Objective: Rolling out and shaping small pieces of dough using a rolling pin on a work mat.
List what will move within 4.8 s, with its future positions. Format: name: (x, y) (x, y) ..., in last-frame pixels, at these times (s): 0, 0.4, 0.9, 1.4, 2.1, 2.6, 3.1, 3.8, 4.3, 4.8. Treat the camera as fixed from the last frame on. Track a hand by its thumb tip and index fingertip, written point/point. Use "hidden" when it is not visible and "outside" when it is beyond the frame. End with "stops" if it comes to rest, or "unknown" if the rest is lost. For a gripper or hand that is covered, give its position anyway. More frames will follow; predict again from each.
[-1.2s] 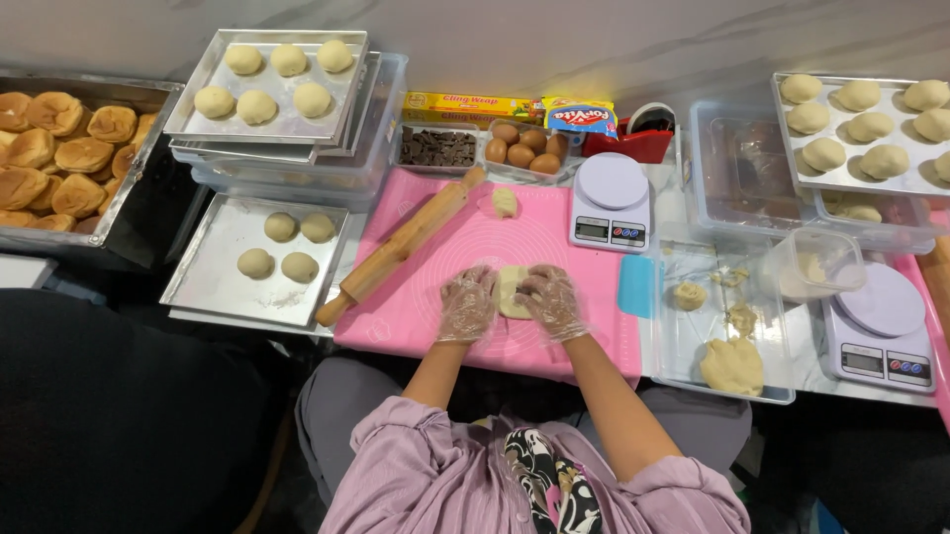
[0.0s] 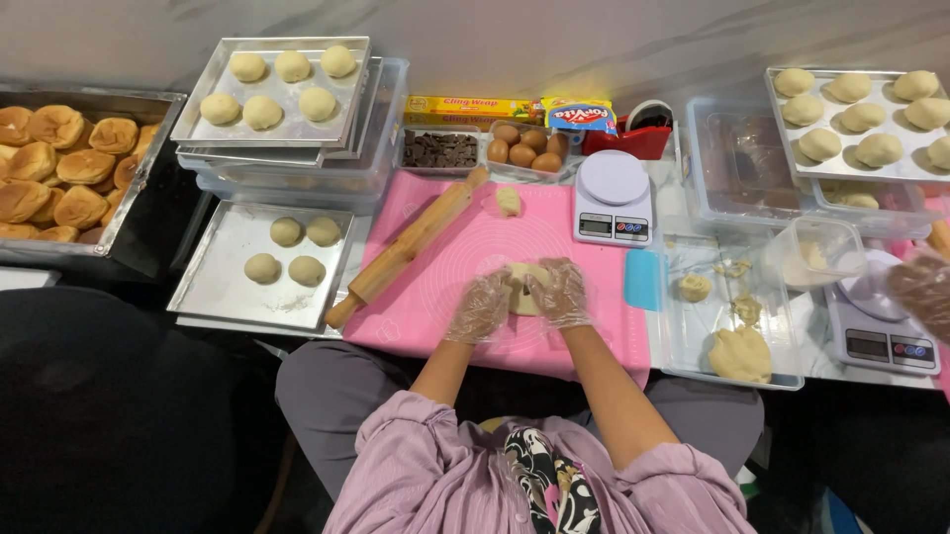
flattened dough with chocolate filling: (525, 289) (528, 288) (529, 288) (534, 291) (534, 299) (517, 295) (509, 276) stops
left hand: (507, 293)/(510, 271) (506, 283)/(506, 264) (504, 285)/(506, 251) (522, 284)/(523, 256) (524, 283)/(527, 282) (482, 267)/(516, 252) (501, 271)/(517, 250) (490, 265)/(506, 256) (491, 261)/(512, 254) (489, 251)/(512, 254)
right hand: (526, 277)/(538, 259) (533, 273)/(542, 255) (521, 289)/(536, 258) (523, 292)/(538, 265) (525, 304)/(534, 283) (542, 303)/(543, 289) (535, 303)/(544, 272) (504, 302)/(513, 277) (509, 295)/(512, 284) (514, 283)/(519, 263)

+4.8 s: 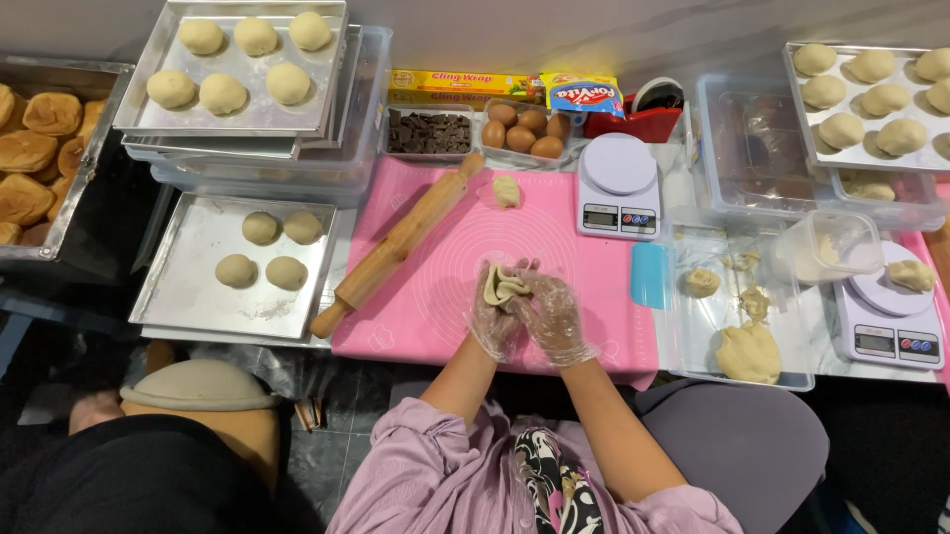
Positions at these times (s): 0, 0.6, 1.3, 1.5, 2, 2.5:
flattened dough with chocolate filling: (503, 288) (502, 284) (509, 285) (508, 289) (511, 300) (513, 306)
left hand: (485, 260)/(510, 264) (489, 258)/(511, 254) (481, 262)/(513, 254) (485, 265)/(519, 260) (536, 264)/(540, 270) (493, 260)/(546, 274)
right hand: (513, 296)/(519, 275) (513, 301)/(517, 290) (513, 301)/(516, 293) (510, 302)/(518, 284) (521, 302)/(517, 287) (526, 319)/(512, 299)

